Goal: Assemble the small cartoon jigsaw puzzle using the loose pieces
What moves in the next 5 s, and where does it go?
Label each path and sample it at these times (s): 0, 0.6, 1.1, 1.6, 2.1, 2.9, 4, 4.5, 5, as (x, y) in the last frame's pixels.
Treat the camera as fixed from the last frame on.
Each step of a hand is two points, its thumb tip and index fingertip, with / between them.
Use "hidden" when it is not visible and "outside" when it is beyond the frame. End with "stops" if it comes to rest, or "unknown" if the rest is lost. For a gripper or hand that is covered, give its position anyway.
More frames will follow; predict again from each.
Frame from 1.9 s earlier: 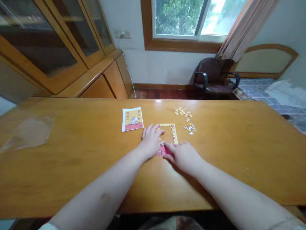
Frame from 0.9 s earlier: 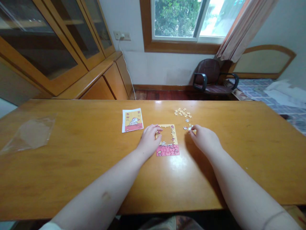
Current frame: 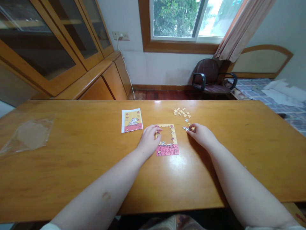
white patterned puzzle piece: (186, 120) (186, 120) (186, 120) (187, 120) (187, 123) (189, 127) (171, 146) stops
right hand: (188, 131)/(190, 129) (189, 133)/(189, 130) (198, 127)/(195, 125) (190, 125)/(188, 118) (192, 126)/(187, 123) (189, 126)/(190, 126) (174, 146)/(169, 146) unknown

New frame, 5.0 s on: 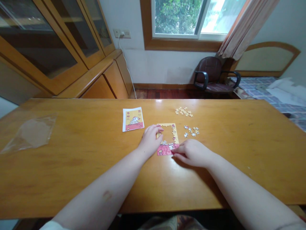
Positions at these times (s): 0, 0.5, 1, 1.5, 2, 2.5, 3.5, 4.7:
left hand: (161, 135)/(163, 131) (160, 136)/(165, 135) (161, 140)/(167, 140) (161, 140)/(167, 141) (161, 140)/(167, 140) (161, 140)/(166, 142) (162, 142)/(168, 144) (161, 139)/(167, 138)
right hand: (175, 155)/(175, 156) (173, 155)/(175, 155) (172, 153)/(171, 152) (170, 153)/(170, 151) (171, 153)/(170, 151) (171, 151)/(170, 147) (171, 150)/(170, 146) (184, 136)/(183, 137)

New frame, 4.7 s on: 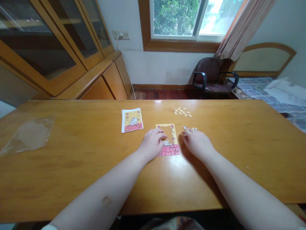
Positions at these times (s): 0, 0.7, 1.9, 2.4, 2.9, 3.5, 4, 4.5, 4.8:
white and yellow puzzle piece: hidden hidden hidden (194, 129) (193, 129) (191, 130) (188, 130) (172, 146) (170, 144)
right hand: (183, 136)/(183, 137) (199, 130)/(195, 130) (198, 132)/(197, 133) (197, 130)/(193, 128) (194, 129)/(194, 130) (193, 132)/(194, 133) (190, 131)/(187, 131) (174, 148)/(171, 148) (173, 148)/(168, 146)

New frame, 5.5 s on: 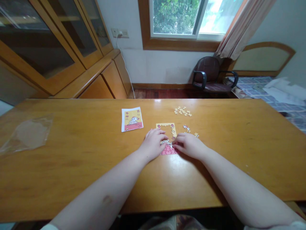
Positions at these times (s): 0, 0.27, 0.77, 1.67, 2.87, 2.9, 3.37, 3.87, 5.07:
right hand: (173, 145)/(173, 146) (173, 146)/(172, 145) (172, 143)/(172, 143) (178, 138)/(178, 143) (176, 140)/(178, 147) (175, 140)/(178, 147) (176, 140)/(179, 148) (175, 141)/(179, 148) (192, 137)/(191, 137)

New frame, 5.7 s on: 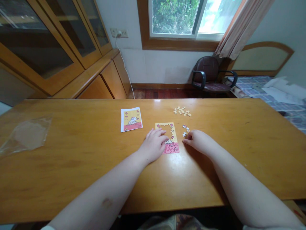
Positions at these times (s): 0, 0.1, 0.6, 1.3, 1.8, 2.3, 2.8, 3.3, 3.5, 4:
small white puzzle piece: (184, 141) (183, 141) (185, 144) (182, 143) (173, 141) (171, 142) (171, 142) (170, 139) stops
right hand: (185, 141)/(189, 143) (185, 140)/(188, 142) (188, 145)/(187, 144) (184, 144)/(185, 144) (175, 143)/(175, 142) (175, 143)/(175, 145) (173, 148)/(172, 147) (174, 145)/(172, 143) stops

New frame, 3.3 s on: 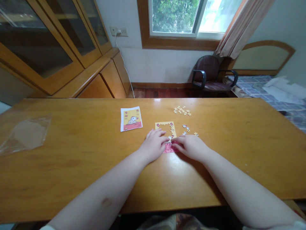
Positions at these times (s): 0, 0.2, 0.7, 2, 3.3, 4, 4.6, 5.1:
left hand: (164, 143)/(169, 140) (164, 143)/(169, 140) (164, 143)/(169, 140) (164, 143)/(170, 139) (164, 143)/(169, 139) (164, 144)/(170, 139) (166, 144)/(170, 137) (165, 140)/(169, 134)
right hand: (174, 145)/(172, 142) (174, 144)/(172, 141) (174, 144)/(172, 141) (174, 144)/(172, 140) (174, 143)/(172, 139) (174, 144)/(172, 140) (173, 143)/(171, 136) (178, 139)/(176, 132)

